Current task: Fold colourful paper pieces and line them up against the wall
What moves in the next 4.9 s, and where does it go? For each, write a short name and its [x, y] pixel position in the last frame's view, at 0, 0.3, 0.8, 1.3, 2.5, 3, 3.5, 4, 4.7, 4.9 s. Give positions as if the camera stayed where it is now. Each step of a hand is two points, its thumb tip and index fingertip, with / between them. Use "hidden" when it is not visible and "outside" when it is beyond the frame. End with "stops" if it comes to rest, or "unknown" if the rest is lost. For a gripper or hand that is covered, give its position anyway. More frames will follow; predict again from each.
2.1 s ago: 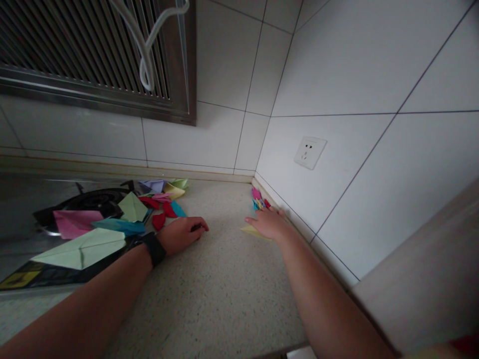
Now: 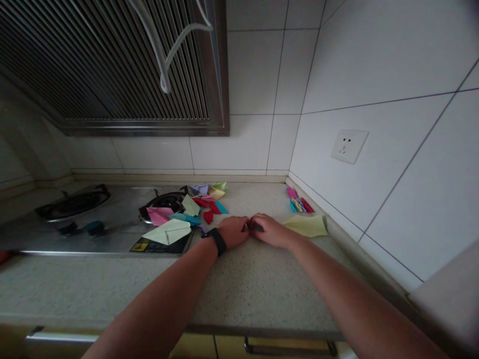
small teal folded paper: [222, 207] [222, 207] [224, 211] [244, 218] [253, 214] stops
left hand: [247, 232]/[249, 228] [228, 210]/[230, 205] [221, 214]/[226, 208] [242, 223]/[246, 217] [250, 213]/[250, 216] [252, 219]/[252, 217] [252, 218]/[254, 219] [248, 217]/[252, 223] [247, 211]/[252, 220] [246, 207]/[248, 220]
right hand: [253, 232]/[250, 229] [252, 231]/[250, 229] [251, 231]/[250, 230] [258, 225]/[256, 226] [259, 226]/[258, 226] [260, 226]/[259, 226] [258, 224]/[260, 222] [255, 225]/[259, 224] [260, 225]/[261, 226] [260, 228]/[260, 228]

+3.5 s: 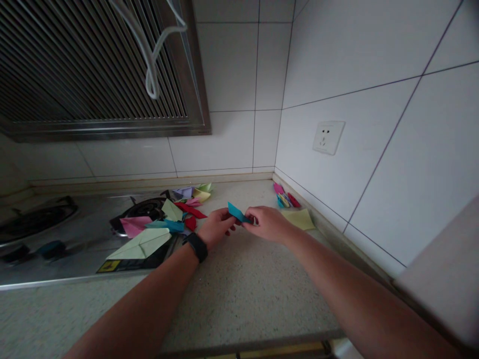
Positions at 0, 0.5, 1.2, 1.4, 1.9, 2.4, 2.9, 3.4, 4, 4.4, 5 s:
small teal folded paper: [237, 213] [238, 213] [238, 214] [237, 217] [239, 216] [242, 215] [242, 219] [241, 217] [240, 222] [241, 225] [238, 226]
left hand: [238, 219]/[240, 219] [234, 218]/[239, 224] [232, 212]/[238, 221] [230, 207]/[234, 221] [233, 210]/[233, 215] [238, 218]/[239, 212] [243, 222]/[244, 220] [240, 215]/[240, 218] [242, 218]/[241, 225] [243, 218]/[242, 226] [241, 218]/[240, 229]
right hand: [244, 224]/[247, 222] [242, 225]/[246, 224] [247, 226]/[248, 226] [247, 228]/[247, 228] [251, 224]/[252, 224] [257, 217]/[256, 217] [256, 220]/[256, 220] [252, 215]/[251, 213] [249, 221]/[246, 218] [250, 222]/[246, 216] [247, 224]/[245, 215]

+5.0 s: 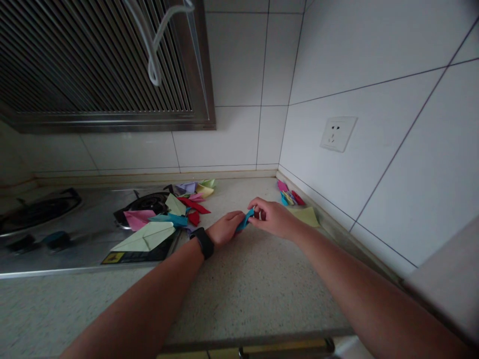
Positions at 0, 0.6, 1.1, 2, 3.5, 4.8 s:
small teal folded paper: [245, 221] [246, 220] [248, 218] [250, 211] [248, 212] [247, 215]
left hand: [246, 214]/[244, 225] [247, 214]/[246, 227] [247, 214]/[244, 230] [241, 217]/[246, 212] [242, 215]/[242, 218] [245, 216]/[246, 218]
right hand: [251, 221]/[250, 211] [250, 221]/[247, 210] [249, 223]/[245, 212] [252, 210]/[254, 208] [251, 213]/[252, 211] [255, 217]/[250, 223]

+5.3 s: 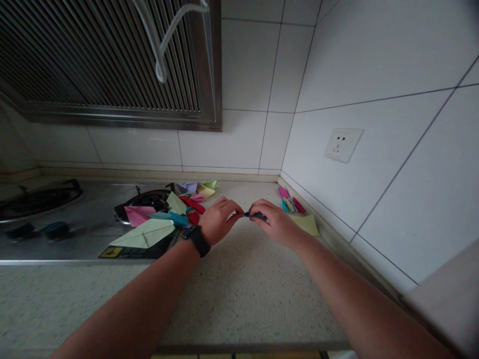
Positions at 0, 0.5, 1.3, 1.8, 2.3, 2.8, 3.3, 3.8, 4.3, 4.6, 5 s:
right hand: [253, 218]/[249, 217] [257, 214]/[253, 215] [255, 214]/[254, 215] [253, 216]/[252, 218] [253, 216]/[252, 217] [252, 216]/[251, 217] [254, 213]/[253, 214] [258, 210]/[256, 209] [256, 215]/[254, 216] [256, 216]/[254, 219] [257, 211]/[256, 211]

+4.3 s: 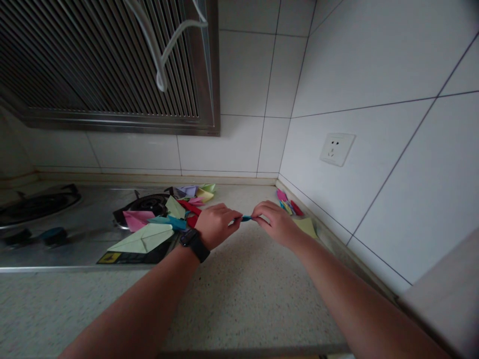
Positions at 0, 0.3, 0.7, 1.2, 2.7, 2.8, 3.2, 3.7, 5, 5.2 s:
small teal folded paper: [246, 218] [246, 219] [245, 215] [244, 214] [276, 206] [278, 207] stops
left hand: [239, 219]/[243, 218] [239, 220]/[242, 220] [238, 219]/[240, 216] [234, 214]/[237, 211] [234, 221]/[235, 217] [235, 222]/[236, 220] [236, 224]/[238, 223] [236, 226]/[239, 226] [238, 229]/[239, 232] [239, 229]/[239, 232]
right hand: [254, 218]/[253, 220] [254, 219]/[252, 222] [256, 214]/[255, 214] [259, 217]/[257, 216] [279, 225]/[281, 216] [277, 226]/[283, 217] [274, 225]/[282, 216] [273, 223]/[282, 218] [253, 237]/[255, 236] [247, 253]/[255, 254]

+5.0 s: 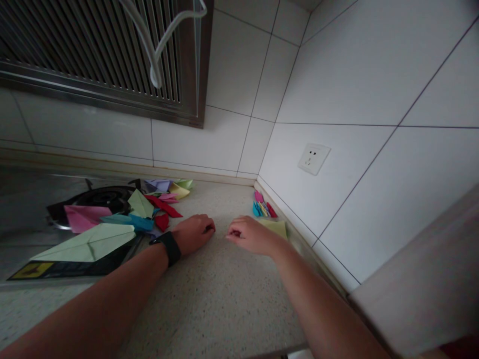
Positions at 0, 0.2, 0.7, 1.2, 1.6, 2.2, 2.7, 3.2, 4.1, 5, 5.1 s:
light green paper airplane: [89, 242] [89, 242] [89, 242] [89, 242] [89, 242] [86, 249] [188, 208] [225, 218] [228, 208] stops
left hand: [213, 230]/[214, 233] [214, 230]/[214, 234] [213, 234]/[215, 235] [151, 176]/[149, 181] [138, 197]/[129, 202] [118, 226]/[125, 221] [183, 189]/[183, 186] [210, 214]/[209, 212] [214, 221]/[209, 225] [211, 218]/[204, 224] [211, 219]/[204, 225]
right hand: [228, 239]/[230, 238] [220, 256]/[229, 257] [225, 252]/[228, 254] [227, 248]/[231, 249] [227, 248]/[232, 248] [227, 246]/[231, 248] [220, 238]/[220, 232] [225, 223]/[228, 226] [233, 213]/[232, 214] stops

